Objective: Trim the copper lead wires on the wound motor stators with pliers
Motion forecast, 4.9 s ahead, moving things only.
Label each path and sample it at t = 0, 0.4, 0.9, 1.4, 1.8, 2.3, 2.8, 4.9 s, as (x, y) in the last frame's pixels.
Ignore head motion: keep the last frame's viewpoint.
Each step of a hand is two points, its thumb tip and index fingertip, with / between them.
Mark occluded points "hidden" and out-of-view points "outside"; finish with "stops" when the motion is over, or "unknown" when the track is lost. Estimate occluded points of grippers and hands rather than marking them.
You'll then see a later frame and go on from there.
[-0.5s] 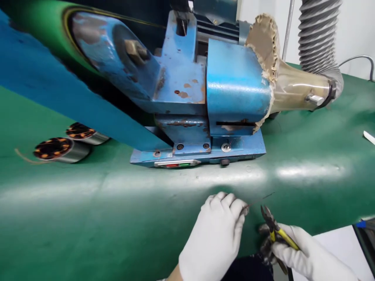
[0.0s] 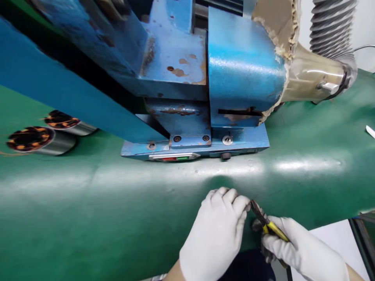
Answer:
yellow-handled cutting pliers: (267, 226) (266, 224) (288, 189) (350, 128) (313, 176) outside stops
copper-wound motor stator: hidden hidden (215, 202) (227, 206) (229, 209) (250, 259) (249, 251) hidden
left hand: (237, 211)/(246, 209) (237, 211)/(245, 210) (224, 199)/(223, 183) (231, 221)/(210, 184) (229, 225)/(235, 195) outside/(253, 210) (254, 253)/(252, 213) unknown
right hand: (265, 238)/(259, 235) (257, 228)/(253, 235) (281, 187)/(272, 185) (337, 130)/(336, 127) (306, 179)/(313, 164) unknown

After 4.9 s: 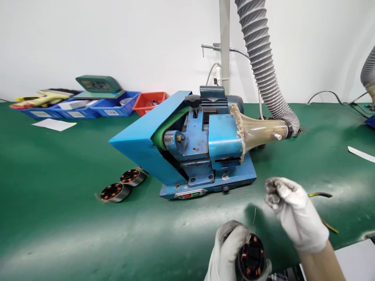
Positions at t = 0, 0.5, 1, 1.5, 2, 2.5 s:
yellow-handled cutting pliers: (318, 205) (315, 204) (285, 232) (284, 253) (296, 223) (295, 206)
copper-wound motor stator: hidden (244, 247) (239, 269) (234, 279) (235, 268) (236, 254)
right hand: (273, 186)/(267, 187) (313, 206)/(317, 195) (283, 246)/(272, 235) (279, 276)/(271, 273) (282, 237)/(278, 239) (281, 230)/(278, 226)

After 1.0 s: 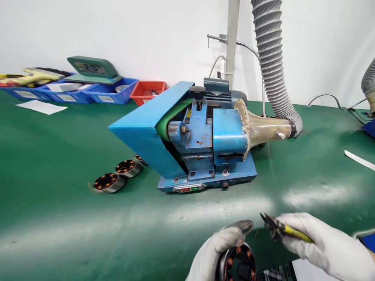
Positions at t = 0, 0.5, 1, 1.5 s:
yellow-handled cutting pliers: (284, 229) (284, 250) (296, 221) (299, 204)
copper-wound motor stator: (238, 264) (232, 273) (233, 263) (236, 249)
left hand: (246, 257)/(243, 240) (241, 241)/(243, 249) (236, 244)/(234, 224) (254, 255)/(243, 228)
right hand: (282, 243)/(270, 232) (278, 271)/(271, 268) (283, 234)/(277, 236) (287, 227)/(281, 223)

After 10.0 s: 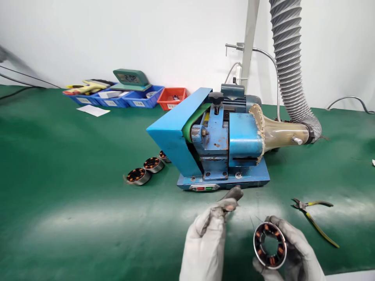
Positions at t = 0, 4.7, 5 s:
copper-wound motor stator: (138, 176) (190, 235) (230, 238)
left hand: (232, 212)/(239, 213) (194, 245)/(192, 235) (226, 253)/(219, 207)

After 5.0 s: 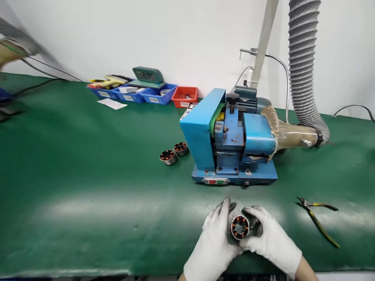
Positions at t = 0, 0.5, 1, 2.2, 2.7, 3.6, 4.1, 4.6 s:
left hand: (234, 244)/(229, 200) (240, 242)/(230, 198) (241, 241)/(237, 201) (240, 247)/(241, 207) (239, 244)/(242, 209) (246, 226)/(250, 231) (243, 244)/(245, 207) (246, 245)/(252, 234)
right hand: (243, 240)/(241, 214) (271, 200)/(270, 202) (241, 221)/(239, 226) (261, 228)/(249, 212) (297, 224)/(281, 213) (278, 206)/(277, 214) (255, 225)/(248, 223) (261, 226)/(259, 237)

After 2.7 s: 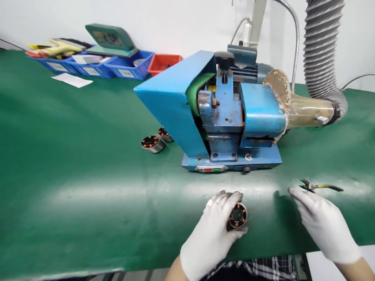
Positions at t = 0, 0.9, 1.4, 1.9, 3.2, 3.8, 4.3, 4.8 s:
yellow-handled cutting pliers: (317, 188) (317, 188) (317, 188) (317, 188) (317, 188) (320, 195) (321, 210) (279, 235)
copper-wound motor stator: (237, 216) (245, 211) (239, 213) (240, 218) (253, 217) (246, 216) hidden hidden
left hand: (240, 230)/(241, 197) (247, 215)/(252, 219) (244, 230)/(245, 194) (249, 239)/(256, 232) (244, 218)/(266, 210) (252, 233)/(257, 203) (256, 213)/(261, 219) (256, 214)/(260, 219)
right hand: (301, 208)/(283, 198) (281, 191)/(279, 199) (257, 213)/(249, 210) (264, 217)/(263, 229) (268, 204)/(268, 220) (316, 193)/(314, 185) (311, 218)/(309, 208) (279, 249)/(269, 239)

